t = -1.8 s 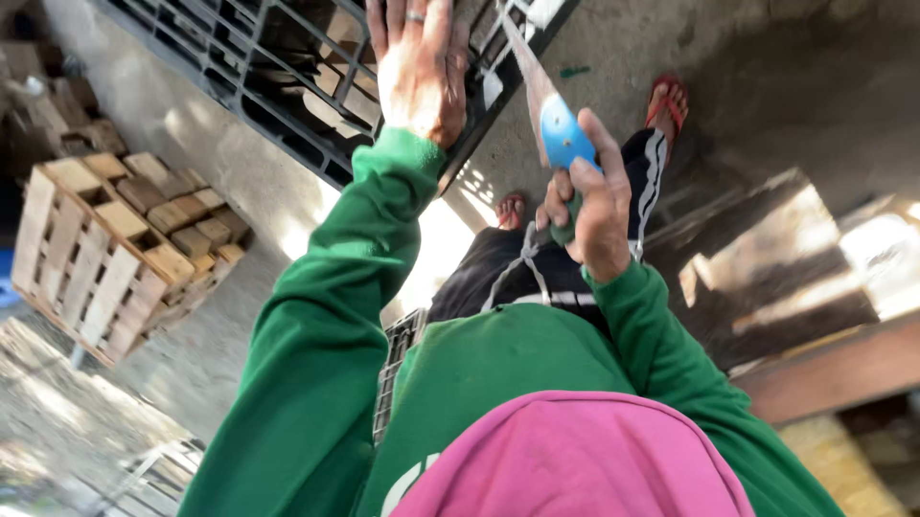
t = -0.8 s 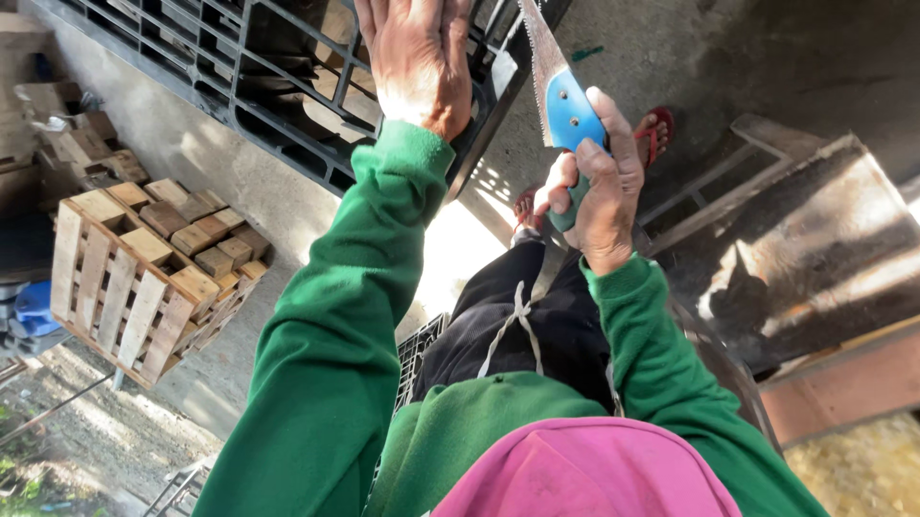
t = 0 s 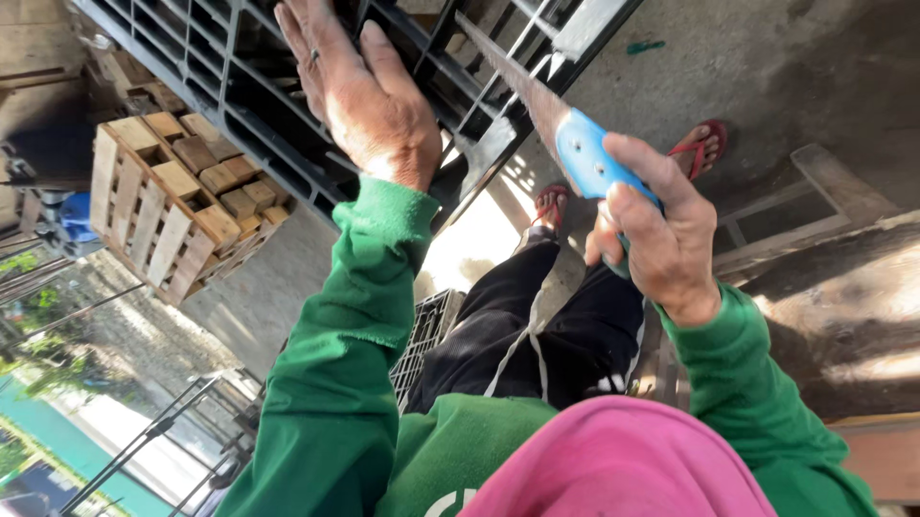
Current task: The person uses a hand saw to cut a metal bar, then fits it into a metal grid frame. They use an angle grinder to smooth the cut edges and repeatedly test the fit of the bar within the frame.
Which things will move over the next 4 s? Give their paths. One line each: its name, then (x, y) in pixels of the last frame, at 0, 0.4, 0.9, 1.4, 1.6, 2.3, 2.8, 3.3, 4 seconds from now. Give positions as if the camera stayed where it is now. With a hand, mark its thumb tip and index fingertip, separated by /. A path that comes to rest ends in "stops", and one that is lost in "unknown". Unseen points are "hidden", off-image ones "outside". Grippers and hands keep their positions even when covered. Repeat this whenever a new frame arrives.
hand saw with blue handle: (575, 141) (561, 113) (564, 131) (597, 164) (565, 136) (601, 167) (560, 144) (547, 128) (767, 236)
left hand: (370, 34)/outside (354, 27)/outside (360, 40)/outside (344, 24)/outside (336, 37)/outside (344, 26)/outside (331, 41)/outside (325, 45)/(291, 0) (375, 38)/outside
right hand: (625, 204)/(618, 153) (616, 167)/(603, 114) (621, 196)/(606, 148) (627, 175)/(614, 131) (616, 175)/(598, 133) (629, 175)/(606, 129) (617, 169)/(586, 128) (618, 163)/(581, 134) (729, 293)/(771, 230)

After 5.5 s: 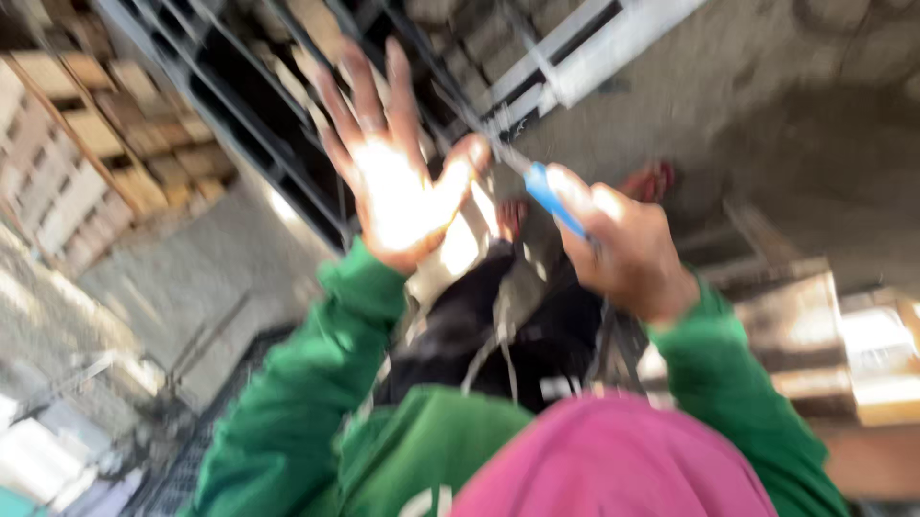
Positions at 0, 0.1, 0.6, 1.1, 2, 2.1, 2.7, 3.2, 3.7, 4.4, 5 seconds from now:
hand saw with blue handle: (539, 181) (533, 185) (521, 187) (580, 206) (545, 195) (530, 213) (584, 183) (588, 161) (574, 145) (565, 147) (562, 140)
left hand: (491, 151)/(392, 46) (478, 151)/(388, 57) (452, 127)/(386, 43) (443, 118)/(369, 31) (474, 109)/(393, 29) (474, 113)/(387, 27) (476, 106)/(377, 26) (521, 77)/outside (520, 67)/outside (519, 70)/outside (523, 70)/outside
right hand: (561, 224)/(555, 183) (560, 229)/(554, 188) (550, 211)/(532, 172) (572, 240)/(595, 181) (522, 258)/(513, 222) (521, 275)/(510, 229) (599, 243)/(612, 185) (592, 216)/(605, 165) (582, 181)/(589, 130) (573, 187)/(580, 143) (576, 192)/(582, 146)

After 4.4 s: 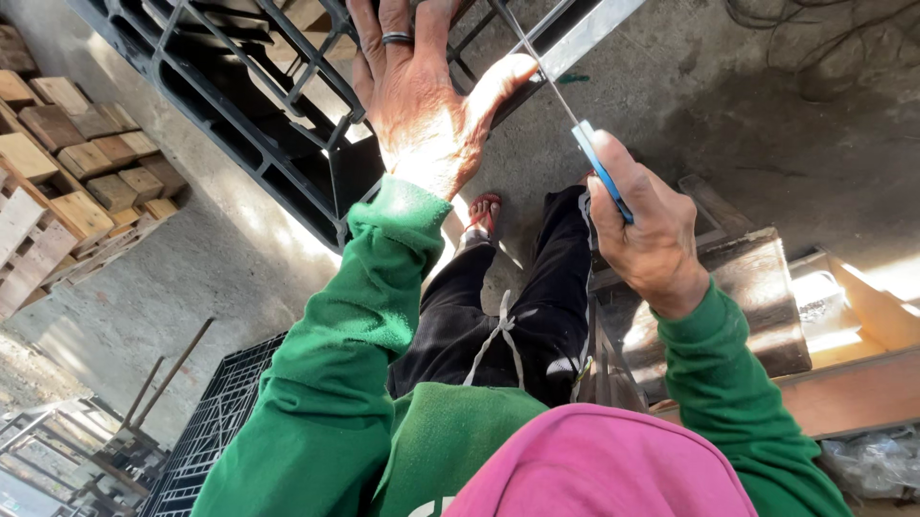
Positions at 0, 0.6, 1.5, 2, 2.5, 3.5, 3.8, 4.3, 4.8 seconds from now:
hand saw with blue handle: (584, 135) (575, 130) (578, 119) (595, 136) (583, 112) (600, 187) (610, 144) (605, 154) (590, 161)
left hand: (532, 69)/outside (536, 68)/outside (472, 36)/(447, 8) (443, 16)/(430, 3) (435, 44)/(435, 40) (436, 40)/(431, 30) (435, 42)/(428, 29) (439, 45)/(434, 35) (438, 51)/(435, 55)
right hand: (589, 172)/(600, 129) (588, 178)/(597, 133) (595, 172)/(601, 128) (605, 169)/(611, 123) (600, 168)/(605, 125) (617, 228)/(626, 197) (614, 190)/(632, 148) (612, 186)/(620, 148) (605, 201)/(611, 169)

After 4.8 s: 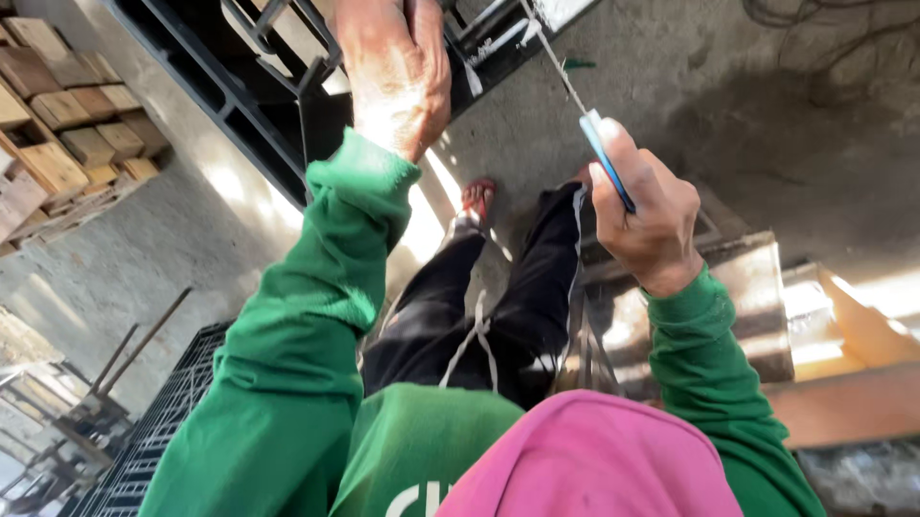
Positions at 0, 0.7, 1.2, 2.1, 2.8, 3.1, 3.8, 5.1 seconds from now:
hand saw with blue handle: (591, 125) (529, 150) (537, 167) (531, 149) (533, 166) (525, 153) (517, 156) (529, 158)
left hand: outside (471, 94)/outside (469, 102)/outside (477, 89)/outside (469, 98)/outside stops
right hand: (603, 172)/(613, 134) (543, 189)/(550, 143) (556, 198)/(554, 150) (552, 167)/(537, 121) (550, 176)/(541, 137) (548, 177)/(541, 139) (544, 182)/(533, 135) (537, 177)/(535, 134)

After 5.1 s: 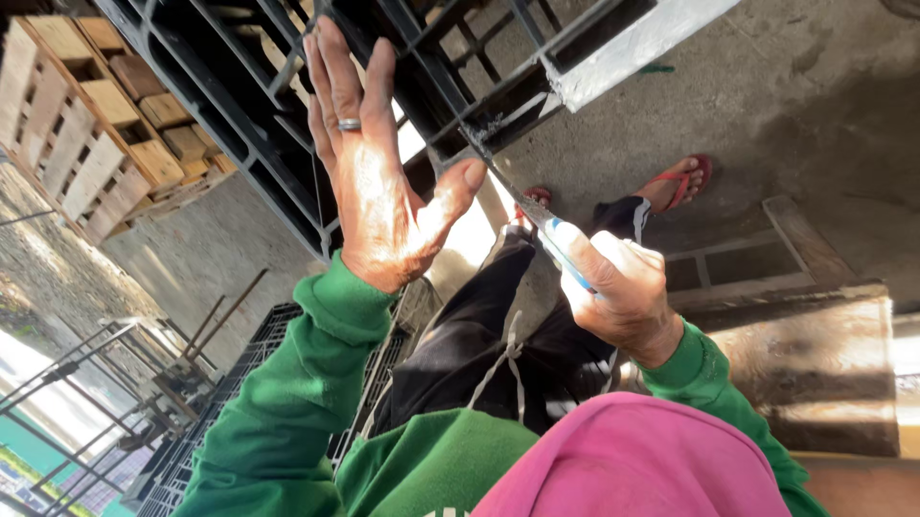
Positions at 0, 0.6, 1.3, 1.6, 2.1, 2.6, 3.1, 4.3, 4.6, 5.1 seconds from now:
hand saw with blue handle: (551, 233) (538, 219) (589, 223) (574, 213) (595, 266) (564, 223) (553, 209) (535, 197) (549, 207) (544, 208)
left hand: (481, 172)/(379, 53) (488, 165)/(385, 44) (451, 115)/(388, 38) (441, 115)/(378, 51) (453, 128)/(388, 53) (486, 170)/(384, 55) (473, 168)/(376, 50) (475, 169)/(381, 54) (477, 168)/(384, 54) (485, 177)/(397, 61)
right hand: (563, 248)/(555, 213) (566, 239)/(551, 200) (620, 273)/(611, 207) (597, 234)/(589, 180) (593, 300)/(614, 251) (596, 254)/(573, 212) (584, 219)/(559, 195) (577, 222)/(553, 193) (584, 217)/(556, 192) (571, 236)/(549, 203)

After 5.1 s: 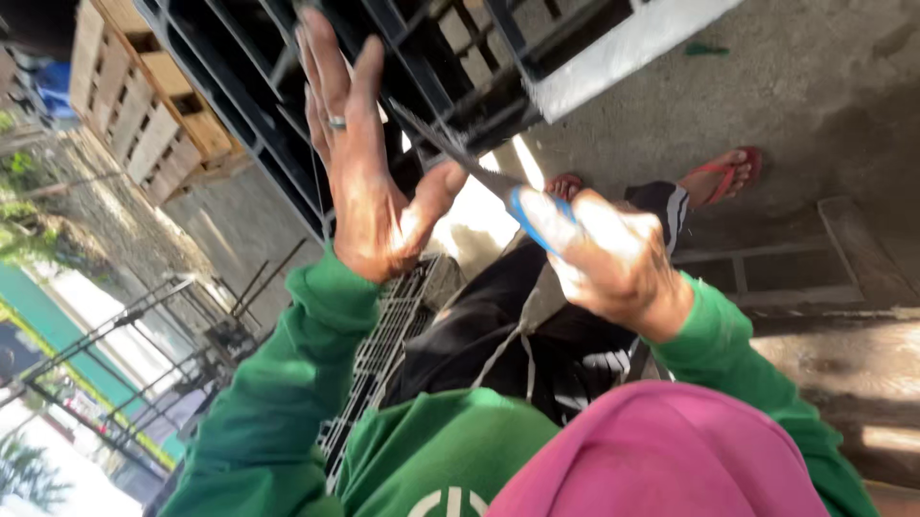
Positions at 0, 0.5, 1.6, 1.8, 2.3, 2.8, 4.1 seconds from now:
hand saw with blue handle: (523, 205) (536, 215) (502, 187) (518, 226) (536, 228) (586, 313) hidden
left hand: (460, 173)/(364, 51) (445, 160)/(344, 36) (441, 157)/(340, 35) (441, 157)/(341, 36) (432, 136)/(338, 47) (413, 114)/(325, 13) unknown
right hand: (555, 233)/(524, 203) (569, 220)/(534, 193) (547, 245)/(509, 194) (549, 246)/(521, 199) (541, 273)/(546, 228) (583, 349)/(609, 300) unknown

